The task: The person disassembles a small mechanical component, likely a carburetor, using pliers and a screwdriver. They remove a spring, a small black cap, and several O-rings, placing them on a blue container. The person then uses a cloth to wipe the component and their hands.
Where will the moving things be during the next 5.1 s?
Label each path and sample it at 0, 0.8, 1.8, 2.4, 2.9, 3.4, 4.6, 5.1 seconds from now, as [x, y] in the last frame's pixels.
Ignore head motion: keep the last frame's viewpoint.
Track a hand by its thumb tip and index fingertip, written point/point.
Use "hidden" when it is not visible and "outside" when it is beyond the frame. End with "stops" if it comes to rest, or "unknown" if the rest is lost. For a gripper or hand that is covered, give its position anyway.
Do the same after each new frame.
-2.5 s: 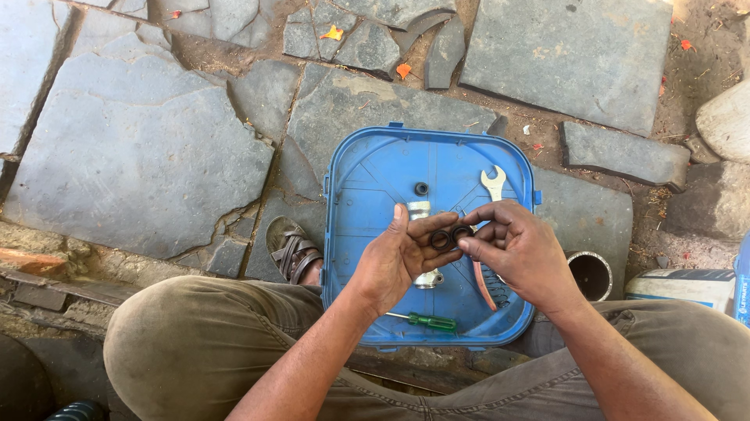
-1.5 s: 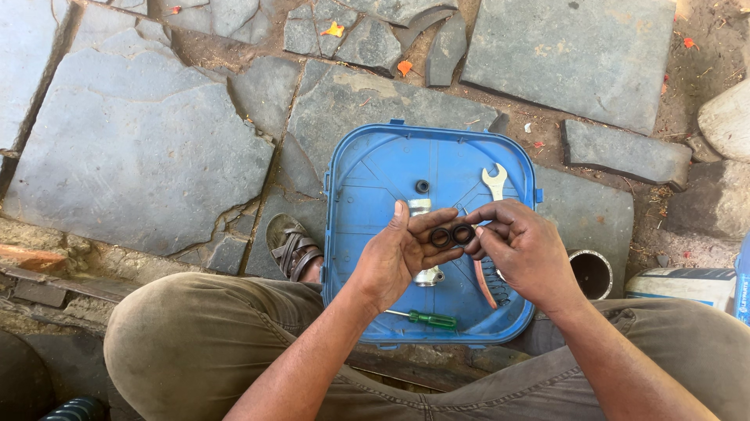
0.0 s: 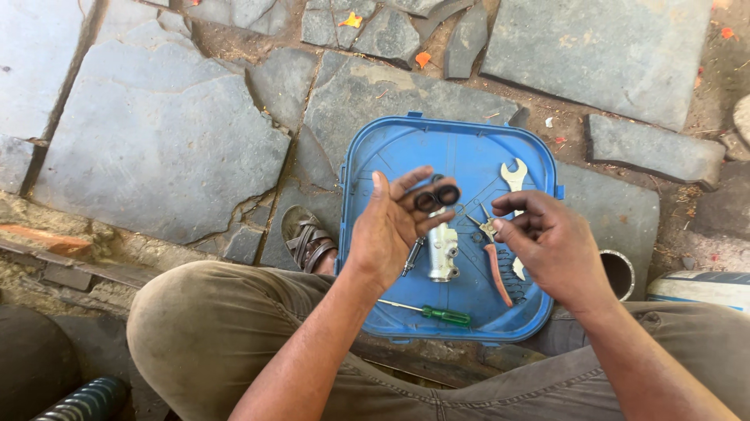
black rubber seal ring: [427, 202] [454, 229] [452, 226] [458, 241] [458, 236] hidden [455, 233] [454, 229]
black rubber seal ring: [446, 195] [476, 224] [477, 220] [482, 228] [486, 235] [486, 239] [484, 228] [482, 225]
left hand: [372, 173]/[431, 173] [409, 191]/[470, 206] [405, 189]/[468, 201] [415, 194]/[472, 205] [418, 199]/[478, 215] [422, 201]/[478, 216] [403, 191]/[470, 200] [402, 188]/[468, 196]
right hand: [498, 225]/[497, 207] [482, 239]/[482, 218] [485, 236]/[486, 204] [466, 260]/[466, 244] [468, 245]/[472, 214] [468, 247]/[474, 224] [490, 247]/[484, 209] [490, 247]/[483, 204]

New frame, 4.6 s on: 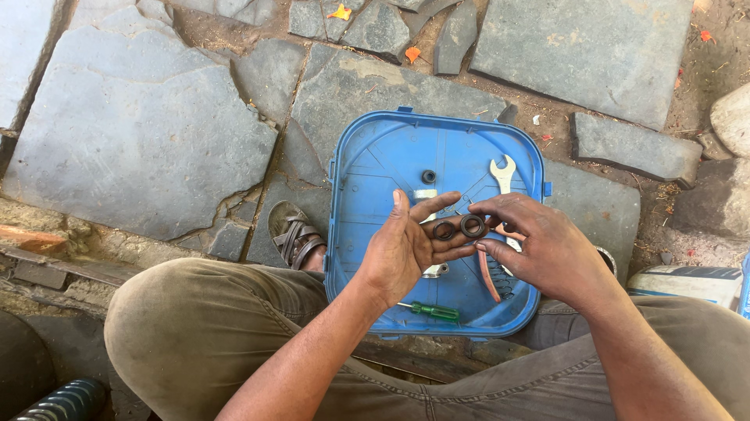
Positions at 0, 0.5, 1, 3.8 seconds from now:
black rubber seal ring: [473, 226] [471, 223] [398, 186] hidden
left hand: [392, 190]/[459, 198] [391, 187]/[457, 194] [379, 170]/[387, 162] [444, 207]/[447, 200]
right hand: [479, 245]/[473, 207] [480, 245]/[472, 202] [483, 237]/[481, 198] [385, 281]/[376, 261]

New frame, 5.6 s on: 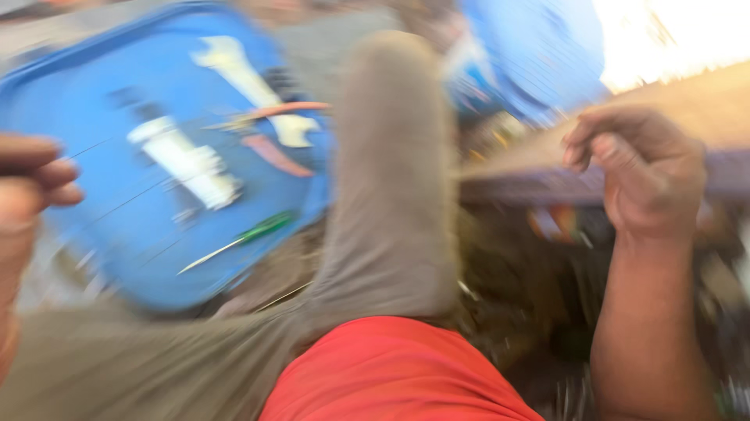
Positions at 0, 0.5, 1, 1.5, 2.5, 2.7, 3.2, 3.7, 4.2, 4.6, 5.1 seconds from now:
olive-green cloth rag: hidden [543, 292] [575, 381] outside outside outside outside outside outside outside outside
left hand: [72, 154]/[79, 125] outside outside outside outside outside outside outside outside outside outside
right hand: [592, 152]/[585, 133] [569, 307]/[588, 303] [580, 387]/[586, 375] outside outside outside outside outside outside outside outside

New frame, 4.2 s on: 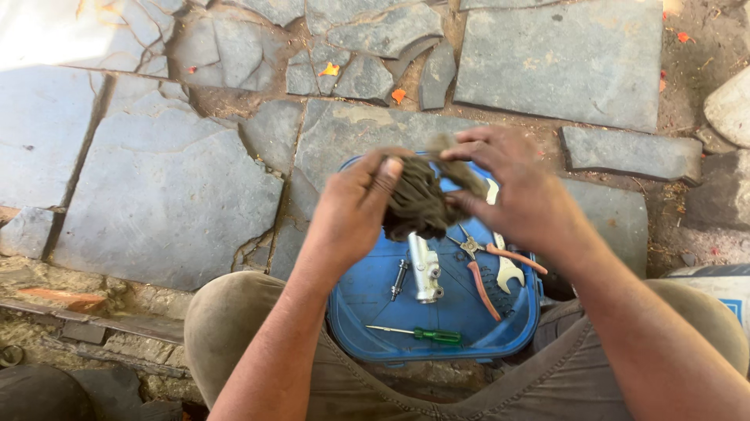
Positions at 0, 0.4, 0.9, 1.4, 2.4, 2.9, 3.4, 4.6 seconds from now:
olive-green cloth rag: [420, 196] [424, 220] [416, 233] [449, 263] [406, 229] [345, 165] [313, 163] [434, 201]
thin black O-ring: [442, 212] [442, 212] [442, 212] [442, 212] [442, 212] [442, 212] [442, 212] [476, 182]
left hand: [398, 161]/[410, 159] [411, 168]/[408, 172] [420, 196]/[419, 184] [450, 234]/[459, 230] [395, 187]/[411, 198] [299, 148]/[331, 135] [251, 138]/[291, 118] [452, 198]/[458, 192]
right hand: [443, 197]/[452, 167] [451, 184]/[460, 155] [439, 216]/[434, 203] [450, 190]/[443, 176] [471, 189]/[464, 176] [460, 202]/[459, 197] [448, 217]/[451, 204] [486, 194]/[483, 178]

